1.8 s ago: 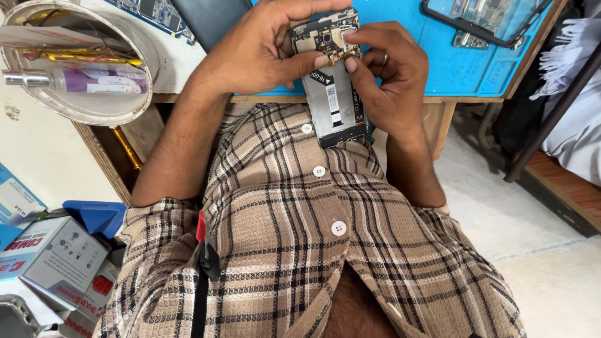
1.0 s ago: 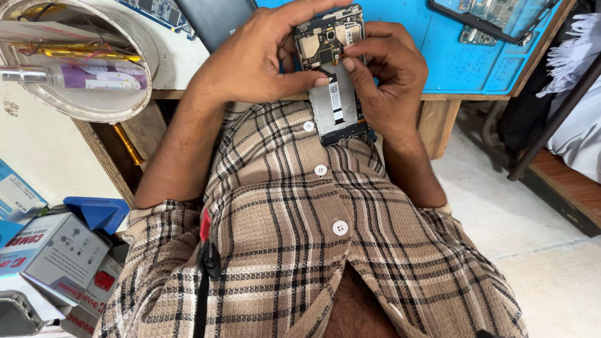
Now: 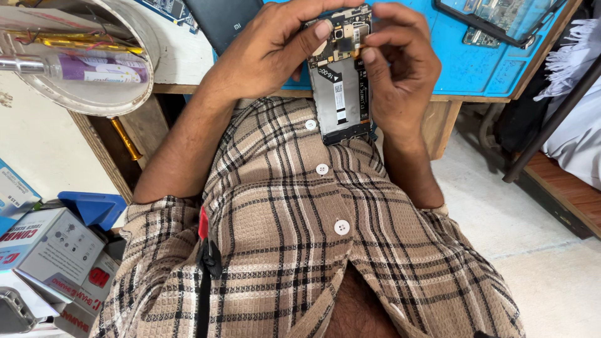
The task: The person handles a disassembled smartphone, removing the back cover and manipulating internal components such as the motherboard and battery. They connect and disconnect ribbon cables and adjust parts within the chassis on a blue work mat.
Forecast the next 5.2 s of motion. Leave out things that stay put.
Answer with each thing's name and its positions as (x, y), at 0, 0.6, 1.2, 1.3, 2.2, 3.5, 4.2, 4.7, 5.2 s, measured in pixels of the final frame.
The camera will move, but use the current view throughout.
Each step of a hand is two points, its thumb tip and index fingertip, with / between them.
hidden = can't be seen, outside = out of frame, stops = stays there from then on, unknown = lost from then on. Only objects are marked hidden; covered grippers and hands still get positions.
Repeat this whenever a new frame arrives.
left hand: (329, 28)/(347, 6) (336, 36)/(351, 19) (356, 60)/(350, 41) (356, 58)/(346, 42) (351, 65)/(351, 17) (333, 62)/(357, 4) (336, 62)/(355, 8) (346, 42)/(351, 0) (326, 42)/(339, 3)
right hand: (368, 48)/(374, 41) (395, 41)/(401, 37) (363, 35)/(353, 33) (365, 30)/(355, 25) (379, 35)/(383, 16) (367, 52)/(344, 54) (375, 32)/(391, 13) (369, 41)/(372, 25) (356, 48)/(362, 39)

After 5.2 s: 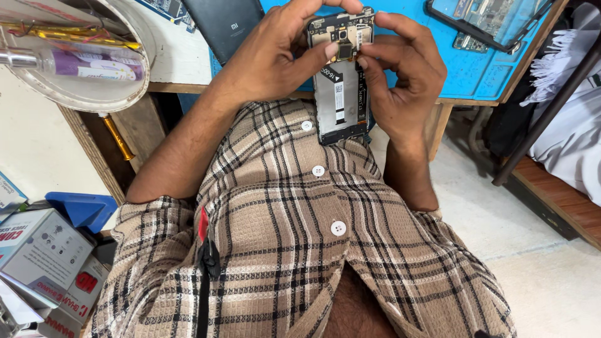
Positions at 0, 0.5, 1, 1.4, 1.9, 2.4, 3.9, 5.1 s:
left hand: (332, 46)/(347, 9) (324, 65)/(345, 11) (340, 38)/(350, 15) (345, 52)/(344, 24) (342, 52)/(345, 21) (341, 55)/(341, 25) (340, 78)/(347, 35) (340, 78)/(346, 53)
right hand: (360, 52)/(366, 44) (362, 48)/(365, 48) (360, 52)/(362, 51) (364, 59)/(367, 58) (359, 53)/(364, 44) (370, 57)/(382, 37) (359, 61)/(384, 40) (362, 65)/(385, 44)

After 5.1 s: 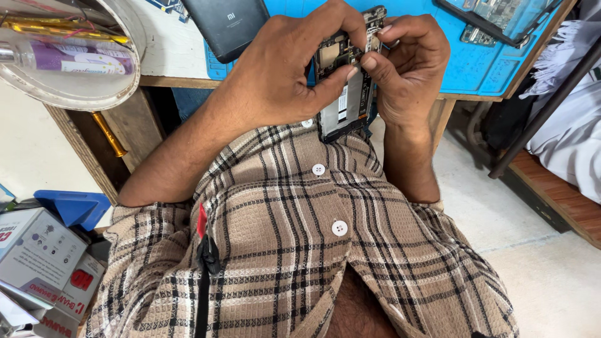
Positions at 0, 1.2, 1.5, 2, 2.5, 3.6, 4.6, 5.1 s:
disassembled smartphone chassis: (348, 77) (358, 61) (372, 48) (410, 42) (414, 34) (368, 33) stops
left hand: (344, 73)/(351, 47) (353, 60)/outside (369, 66)/(375, 7) (372, 64)/(396, 45) (366, 61)/(396, 44) (361, 45)/outside (361, 45)/outside (365, 46)/outside
right hand: (365, 59)/(390, 36) (379, 55)/(412, 16) (391, 52)/(421, 10) (390, 63)/(422, 22) (386, 51)/(418, 22) (381, 30)/outside (378, 34)/(400, 4) (385, 35)/(404, 6)

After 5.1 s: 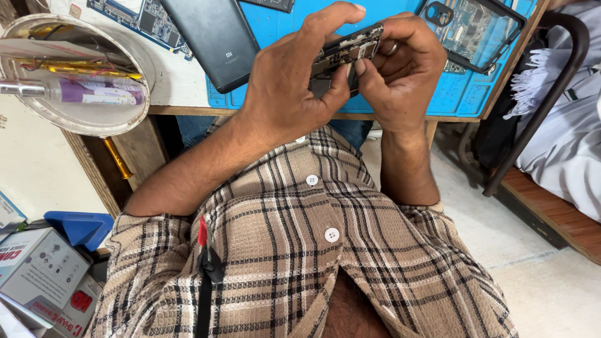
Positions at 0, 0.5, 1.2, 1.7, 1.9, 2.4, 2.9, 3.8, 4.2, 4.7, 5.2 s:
disassembled smartphone chassis: (346, 58) (346, 59) (352, 57) (374, 55) (372, 55) (364, 58) (356, 63) (357, 62) (355, 32) (347, 37) (347, 42)
left hand: (345, 68)/(348, 18) (349, 68)/(346, 23) (374, 50)/(382, 1) (388, 52)/outside (375, 54)/outside (369, 46)/outside (363, 55)/(383, 10) (365, 44)/outside (353, 23)/outside (345, 22)/outside (348, 32)/(348, 2)
right hand: (364, 58)/(377, 33) (364, 59)/(378, 33) (360, 41)/(379, 14) (373, 30)/outside (376, 29)/outside (379, 11)/outside (375, 24)/outside (365, 20)/outside (369, 9)/outside (367, 11)/outside (369, 13)/outside

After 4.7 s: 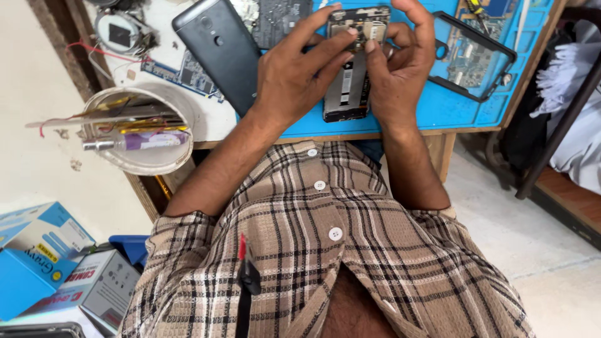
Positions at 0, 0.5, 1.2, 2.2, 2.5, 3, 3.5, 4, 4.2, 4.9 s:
disassembled smartphone chassis: (352, 68) (353, 72) (350, 77) (362, 57) (367, 56) (368, 64) (373, 62) (378, 67) stops
left hand: (349, 56)/(350, 34) (350, 66)/(346, 42) (356, 73)/(334, 56) (349, 74)/(346, 59) (352, 73)/(347, 58) (355, 74)/(349, 63) (357, 73)/(355, 61) (364, 77)/(370, 66) (363, 76)/(369, 65) (363, 78)/(363, 67)
right hand: (369, 42)/(396, 11) (371, 43)/(401, 12) (369, 48)/(398, 16) (378, 51)/(419, 16) (382, 53)/(424, 17) (387, 64)/(434, 35) (393, 61)/(424, 38) (396, 69)/(428, 51) (397, 68)/(430, 50) (395, 63)/(422, 43)

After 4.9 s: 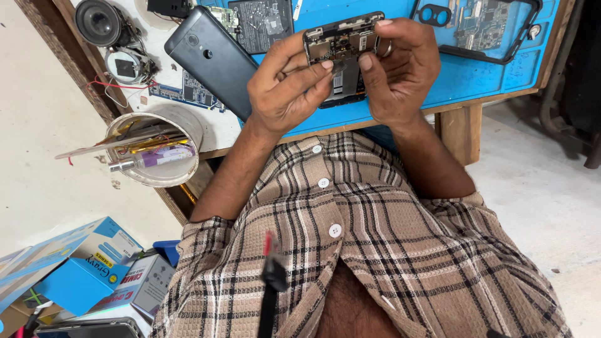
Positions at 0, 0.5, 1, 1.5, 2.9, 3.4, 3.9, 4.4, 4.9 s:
disassembled smartphone chassis: (344, 59) (347, 60) (344, 66) (339, 69) (332, 76) stops
left hand: (334, 75)/(329, 65) (336, 76)/(331, 67) (334, 75)/(324, 70) (327, 71)/(314, 69) (321, 71)/(306, 73) (320, 70)/(306, 71) (320, 71)/(307, 73) (322, 75)/(305, 77) (324, 77)/(307, 77)
right hand: (364, 54)/(384, 28) (367, 51)/(388, 27) (363, 52)/(380, 25) (358, 53)/(369, 24) (351, 58)/(361, 27) (351, 58)/(363, 27) (351, 58)/(367, 28) (352, 55)/(370, 29) (353, 52)/(371, 27)

